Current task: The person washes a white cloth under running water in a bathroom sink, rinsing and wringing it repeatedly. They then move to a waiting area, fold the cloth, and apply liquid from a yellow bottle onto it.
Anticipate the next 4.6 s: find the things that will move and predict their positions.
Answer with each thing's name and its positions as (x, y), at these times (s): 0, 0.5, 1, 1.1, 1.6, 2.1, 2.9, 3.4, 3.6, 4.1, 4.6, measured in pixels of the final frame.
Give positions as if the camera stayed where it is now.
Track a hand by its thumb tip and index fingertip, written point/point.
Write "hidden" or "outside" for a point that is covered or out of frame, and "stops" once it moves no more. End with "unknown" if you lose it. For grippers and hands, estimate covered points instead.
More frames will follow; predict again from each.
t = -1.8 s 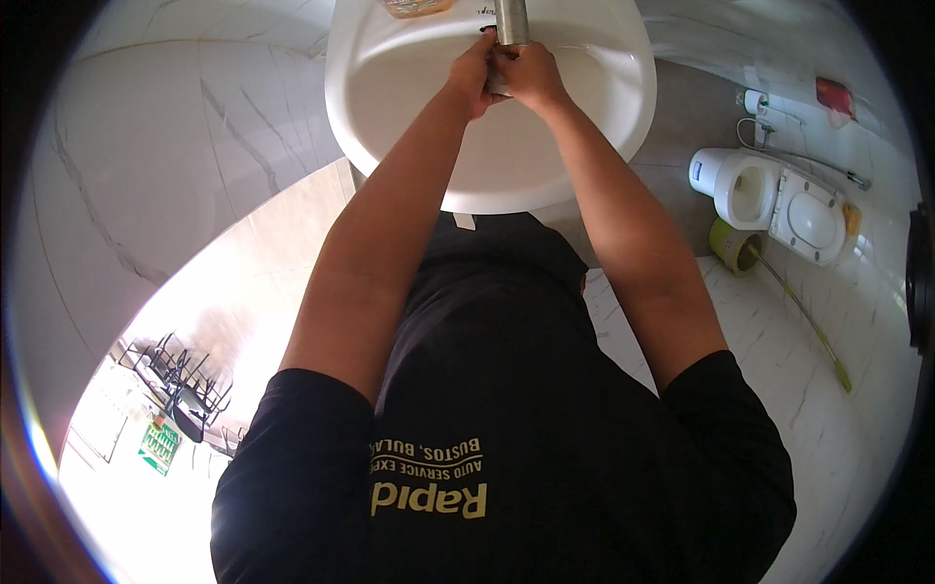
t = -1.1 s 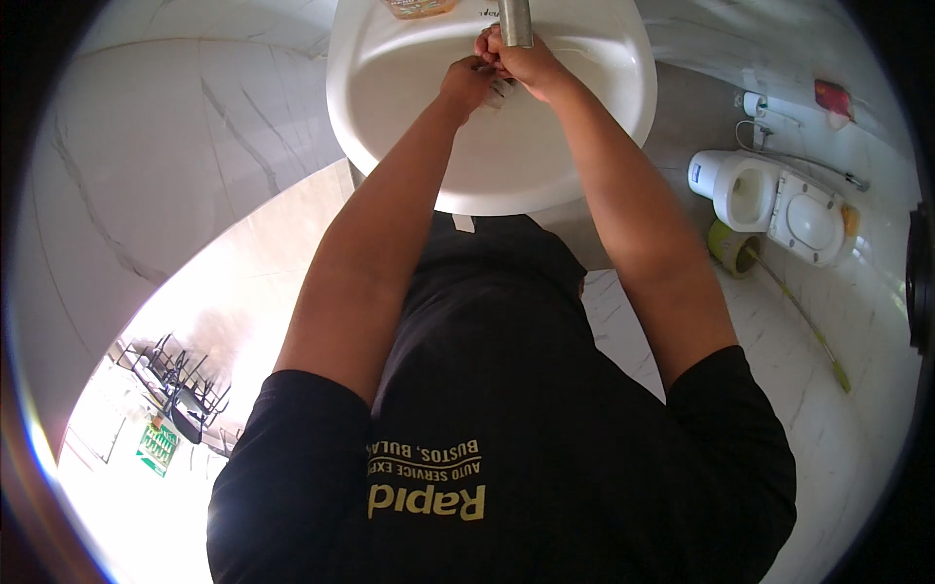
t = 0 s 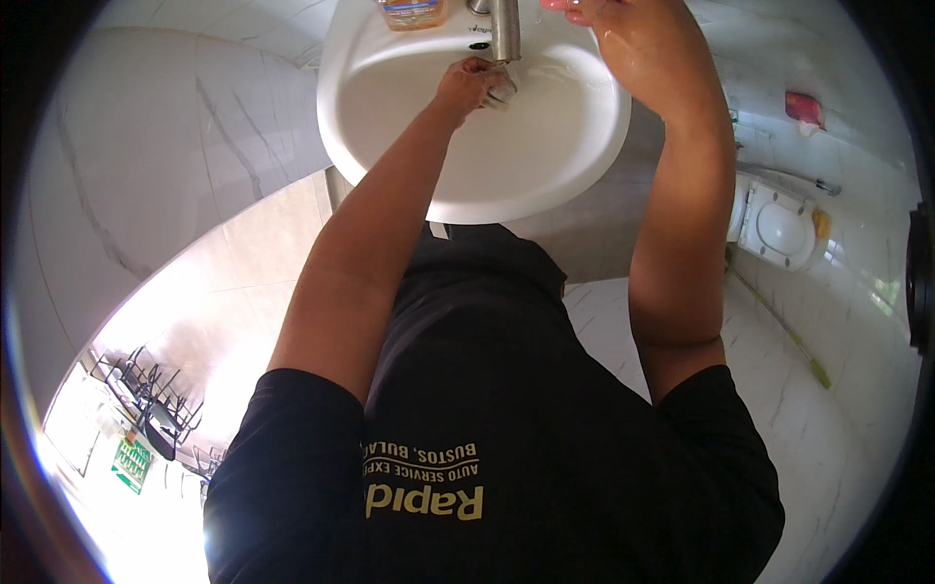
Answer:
white cloth: (498, 88) (498, 84) (498, 84) (494, 86) (488, 120) (482, 138) (476, 111) (482, 112) (476, 116) (500, 123) (484, 117)
left hand: (505, 78)/(497, 70) (505, 73)/(498, 67) (505, 76)/(497, 69) (500, 77)/(494, 70) (492, 98)/(505, 92) (486, 109)/(491, 100) (485, 100)/(491, 97) (478, 105)/(478, 102) (474, 110)/(473, 109) (465, 107)/(465, 106) (490, 121)/(489, 121)
right hand: outside outside outside outside (501, 84)/(470, 103) (458, 140)/(462, 134) (455, 125)/(466, 102) (463, 133)/(465, 103) (454, 132)/(459, 91) (484, 93)/(490, 114) (481, 96)/(485, 102)

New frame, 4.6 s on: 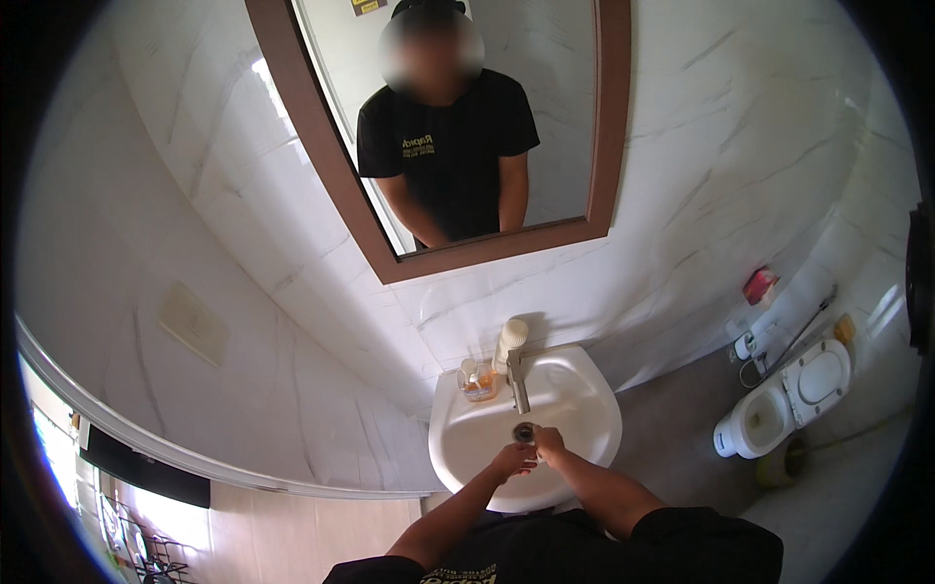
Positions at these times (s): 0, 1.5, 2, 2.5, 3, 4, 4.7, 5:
white cloth: (533, 450) (549, 433) (509, 444) (516, 432) (523, 431) (529, 438) (537, 437) (535, 424)
left hand: (534, 450)/(535, 451) (530, 442)/(538, 436) (502, 436)/(507, 433) (508, 434)/(514, 425) (516, 451)/(521, 448) (510, 450)/(510, 449) (522, 431)/(525, 434) (533, 440)/(531, 434)
right hand: (528, 436)/(533, 439) (542, 419)/(548, 426) (502, 439)/(501, 435) (507, 431)/(507, 427) (518, 426)/(521, 432) (519, 456)/(533, 426) (549, 413)/(541, 417) (535, 418)/(543, 409)

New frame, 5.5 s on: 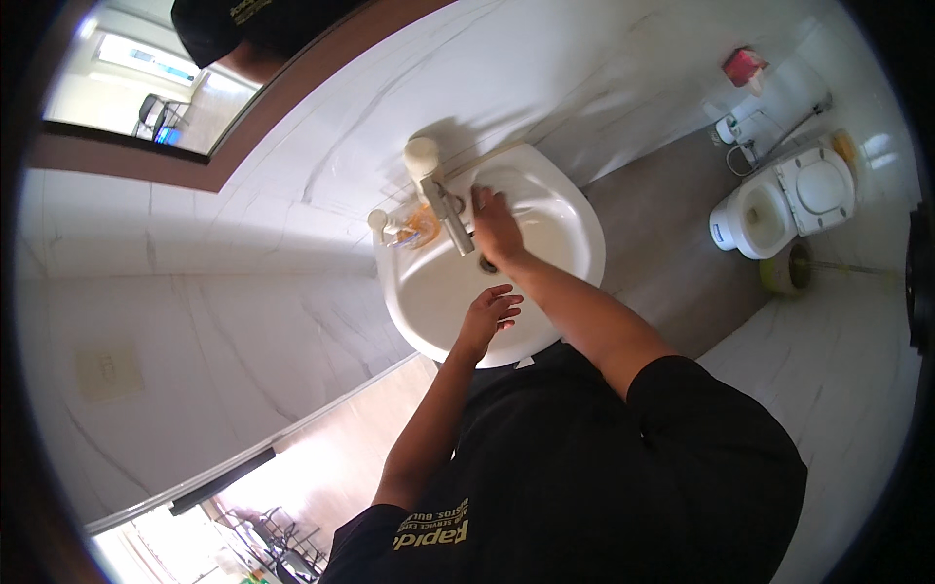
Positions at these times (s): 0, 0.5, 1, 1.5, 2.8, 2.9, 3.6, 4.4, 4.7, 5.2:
white cloth: (484, 204) (530, 186) (538, 228) (575, 275) (460, 397) (444, 405) (336, 485) (245, 556) (277, 566) (300, 574)
left hand: (506, 297)/(509, 289) (500, 302)/(505, 296) (493, 299)/(498, 293) (492, 296)/(497, 290) (440, 403)/(449, 371) (427, 414)/(436, 383) (325, 491)/(331, 478) (266, 581)/(273, 575) (280, 582)/(279, 572) outside
right hand: (479, 217)/(477, 192) (535, 199)/(530, 175) (532, 218)/(517, 195) (578, 275)/(568, 266) (454, 386)/(436, 373) (442, 396)/(425, 387) (329, 486)/(328, 478) (210, 535)/(222, 537) (259, 559)/(269, 556) (284, 562)/(287, 558)

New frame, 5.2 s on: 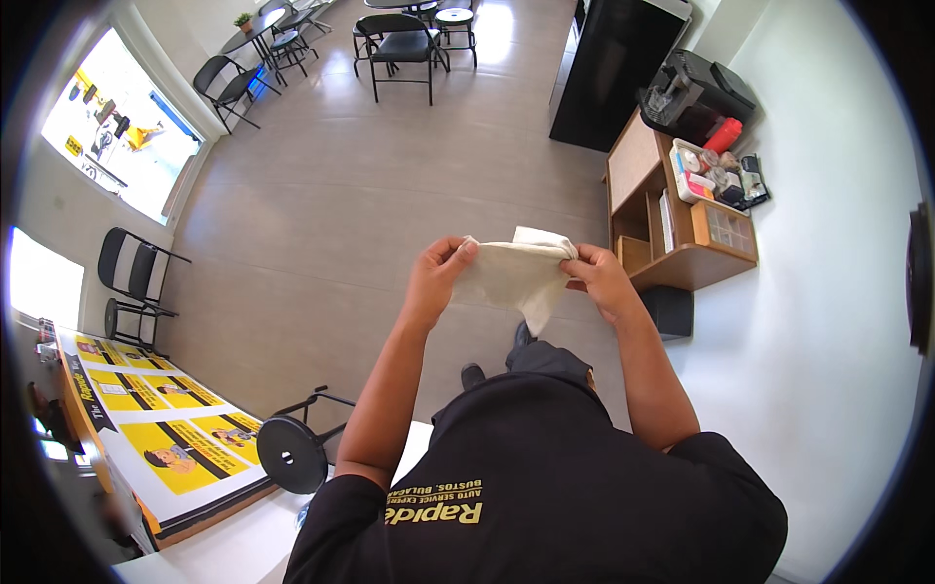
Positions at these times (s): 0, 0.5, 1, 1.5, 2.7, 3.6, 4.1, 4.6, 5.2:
white cloth: (519, 273) (478, 172) (431, 135) (387, 62) (401, 33) (405, 9) outside outside outside
left hand: (471, 245)/(477, 253) (424, 159)/(419, 159) (396, 139)/(393, 128) (351, 62)/(350, 62) (379, 29)/(385, 36) (391, 16)/(398, 20) outside outside outside
right hand: (561, 261)/(554, 259) (523, 166)/(517, 160) (475, 128)/(466, 130) (429, 54)/(432, 51) (421, 19)/(424, 26) outside outside outside outside

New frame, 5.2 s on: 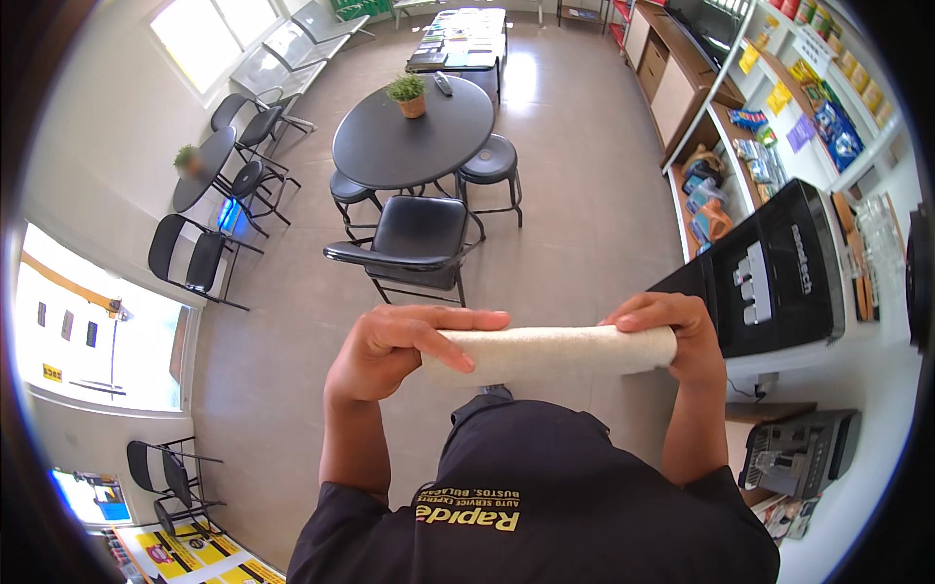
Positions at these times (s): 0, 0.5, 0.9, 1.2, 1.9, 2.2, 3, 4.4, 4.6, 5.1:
white cloth: (552, 352) (489, 291) (511, 270) (550, 255) (552, 257) (556, 253) (567, 268) (598, 131) (595, 109) (606, 80)
left hand: (439, 356)/(468, 360) (426, 301)/(447, 267) (453, 274)/(475, 247) (496, 240)/(513, 223) (511, 237)/(523, 223) (518, 228)/(530, 217) (532, 230)/(551, 228) (590, 123)/(596, 132) (586, 97)/(594, 104) (606, 68)/(612, 78)
right hand: (628, 345)/(616, 322) (545, 266)/(531, 248) (551, 243)/(520, 242) (595, 242)/(571, 234) (589, 250)/(575, 252) (603, 246)/(586, 250) (613, 285)/(612, 279) (599, 129)/(600, 121) (617, 92)/(619, 90) (614, 77)/(611, 84)

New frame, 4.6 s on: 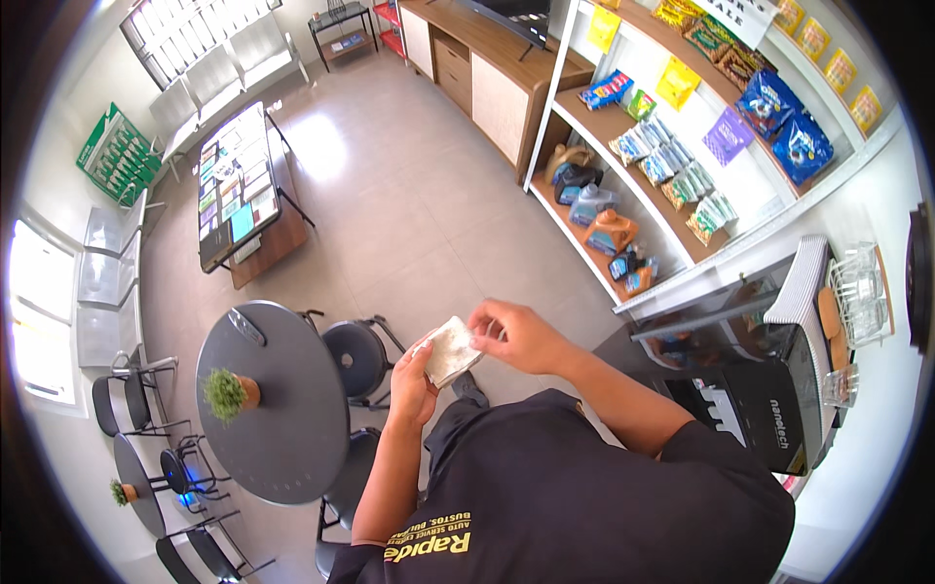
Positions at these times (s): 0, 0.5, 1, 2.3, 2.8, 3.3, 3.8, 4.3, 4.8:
white cloth: (450, 350) (431, 260) (423, 141) (362, 71) (372, 53) (346, 75) (335, 94) (350, 68) (342, 89)
beige sliding cabinet door: (500, 108) (500, 108) (500, 108) (500, 108) (500, 108) (500, 108) (500, 108) (470, 79) (473, 74)
left hand: (427, 342)/(441, 331) (421, 239)/(436, 240) (376, 145)/(377, 142) (362, 66)/(364, 72) (374, 48)/(374, 55) (348, 71)/(348, 77) (335, 89)/(336, 96) (352, 63)/(350, 70) (342, 84)/(342, 91)
right hand: (476, 343)/(474, 325) (440, 250)/(440, 246) (419, 138)/(420, 139) (503, 115)/(522, 123) (515, 122)/(536, 135) (523, 127)/(528, 130) (515, 121)/(533, 130) (493, 102)/(503, 105) (507, 119)/(511, 119)

